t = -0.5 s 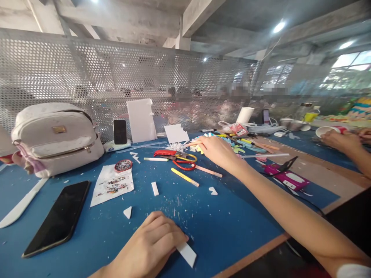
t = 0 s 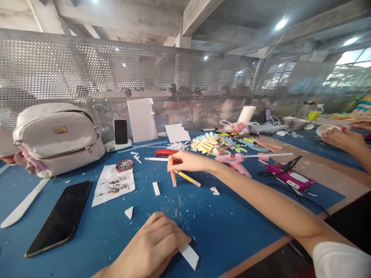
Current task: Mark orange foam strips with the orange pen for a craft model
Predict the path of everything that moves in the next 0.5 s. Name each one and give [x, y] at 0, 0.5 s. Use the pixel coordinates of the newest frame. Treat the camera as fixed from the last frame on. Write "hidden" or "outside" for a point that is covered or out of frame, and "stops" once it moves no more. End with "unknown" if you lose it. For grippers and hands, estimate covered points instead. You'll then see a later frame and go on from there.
orange pen: [172, 171] [171, 162]

